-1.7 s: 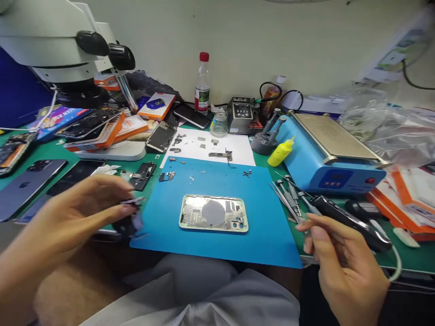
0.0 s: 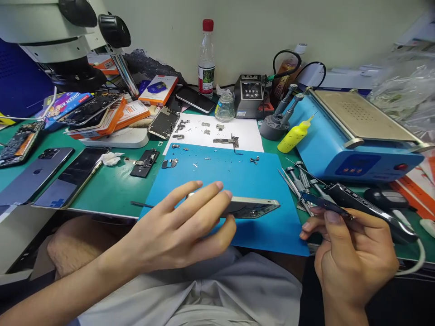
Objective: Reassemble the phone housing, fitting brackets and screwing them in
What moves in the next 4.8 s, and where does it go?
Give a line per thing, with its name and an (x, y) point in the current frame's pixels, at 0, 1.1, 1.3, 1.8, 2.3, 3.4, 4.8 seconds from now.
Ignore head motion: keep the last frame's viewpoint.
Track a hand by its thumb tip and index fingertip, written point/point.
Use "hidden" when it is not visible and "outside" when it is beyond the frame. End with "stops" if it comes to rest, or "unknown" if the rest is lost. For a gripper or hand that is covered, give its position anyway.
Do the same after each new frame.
pale green phone housing: (235, 207) (217, 209) (218, 208) (218, 207) (217, 207) (223, 213) (228, 215)
black charging coil with flex cable: (326, 206) (232, 206) (227, 207) (219, 204) (219, 206) (225, 209) (232, 209)
left hand: (212, 220)/(230, 219) (209, 211)/(211, 194) (213, 210)/(215, 199) (204, 210)/(215, 204) (205, 212)/(216, 205) (223, 198)/(224, 200) (235, 192)/(230, 194)
right hand: (326, 210)/(337, 210) (249, 216)/(243, 213) (244, 216)/(237, 213) (237, 215)/(226, 213) (242, 214)/(230, 210) (248, 196)/(246, 197) (247, 194)/(247, 199)

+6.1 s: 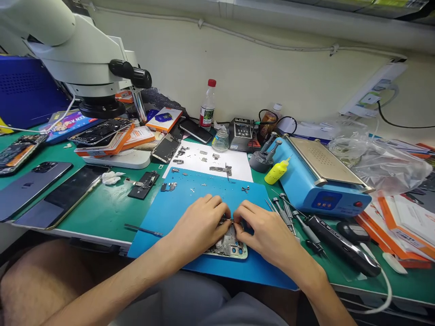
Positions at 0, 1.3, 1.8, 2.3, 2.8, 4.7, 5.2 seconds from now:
right hand: (238, 221)/(238, 226) (238, 219)/(241, 225) (237, 222)/(237, 225) (236, 220)/(238, 223) (237, 221)/(237, 224) (231, 228)/(238, 229) (240, 222)/(242, 229)

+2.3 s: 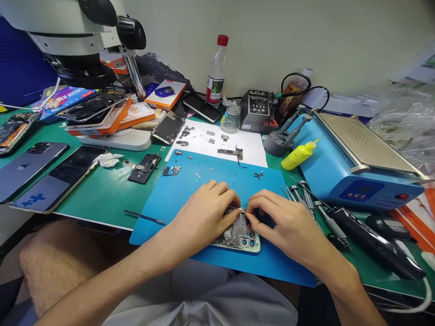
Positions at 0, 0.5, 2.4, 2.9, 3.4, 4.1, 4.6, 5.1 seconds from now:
pale green phone housing: (230, 231) (230, 231) (247, 233) (239, 240) (237, 236) (237, 233) (238, 228) (239, 232)
right hand: (250, 211)/(251, 215) (250, 211)/(251, 214) (243, 218)/(251, 219) (253, 213)/(256, 220) (251, 210)/(253, 217) (253, 210)/(254, 216) (258, 207)/(257, 217) (258, 208)/(255, 215)

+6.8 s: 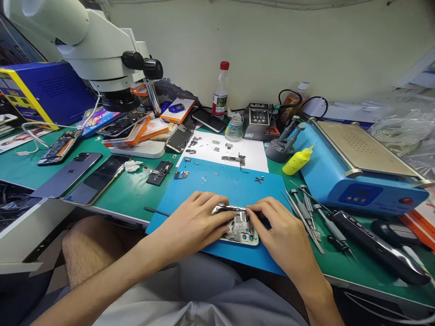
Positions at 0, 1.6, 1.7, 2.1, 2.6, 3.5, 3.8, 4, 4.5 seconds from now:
pale green phone housing: (230, 225) (219, 220) (219, 220) (219, 220) (224, 223) (225, 222) (228, 224) stops
black charging coil with flex cable: (228, 222) (219, 219) (219, 219) (219, 219) (224, 221) stops
thin black pry tool: (157, 212) (163, 206) (162, 206) (152, 201) stops
long silver tweezers: (303, 222) hidden hidden (324, 248) (273, 262) (262, 261) (308, 260) (342, 253) (294, 204)
left hand: (228, 227)/(237, 215) (145, 200)/(156, 195) (145, 201)/(156, 196) (136, 200)/(146, 196) (221, 223)/(225, 215) (221, 224)/(233, 214) (222, 224)/(236, 214) (221, 222)/(238, 213) (225, 215)/(238, 211)

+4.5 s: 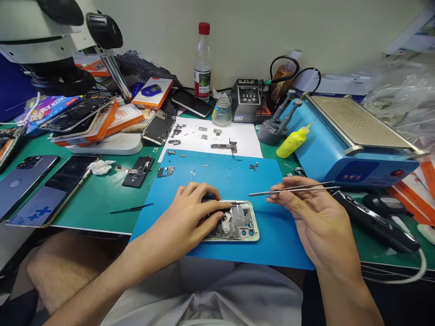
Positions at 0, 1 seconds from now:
long silver tweezers: (294, 190) (276, 202)
right hand: (280, 189)/(283, 179) (265, 198)/(265, 200)

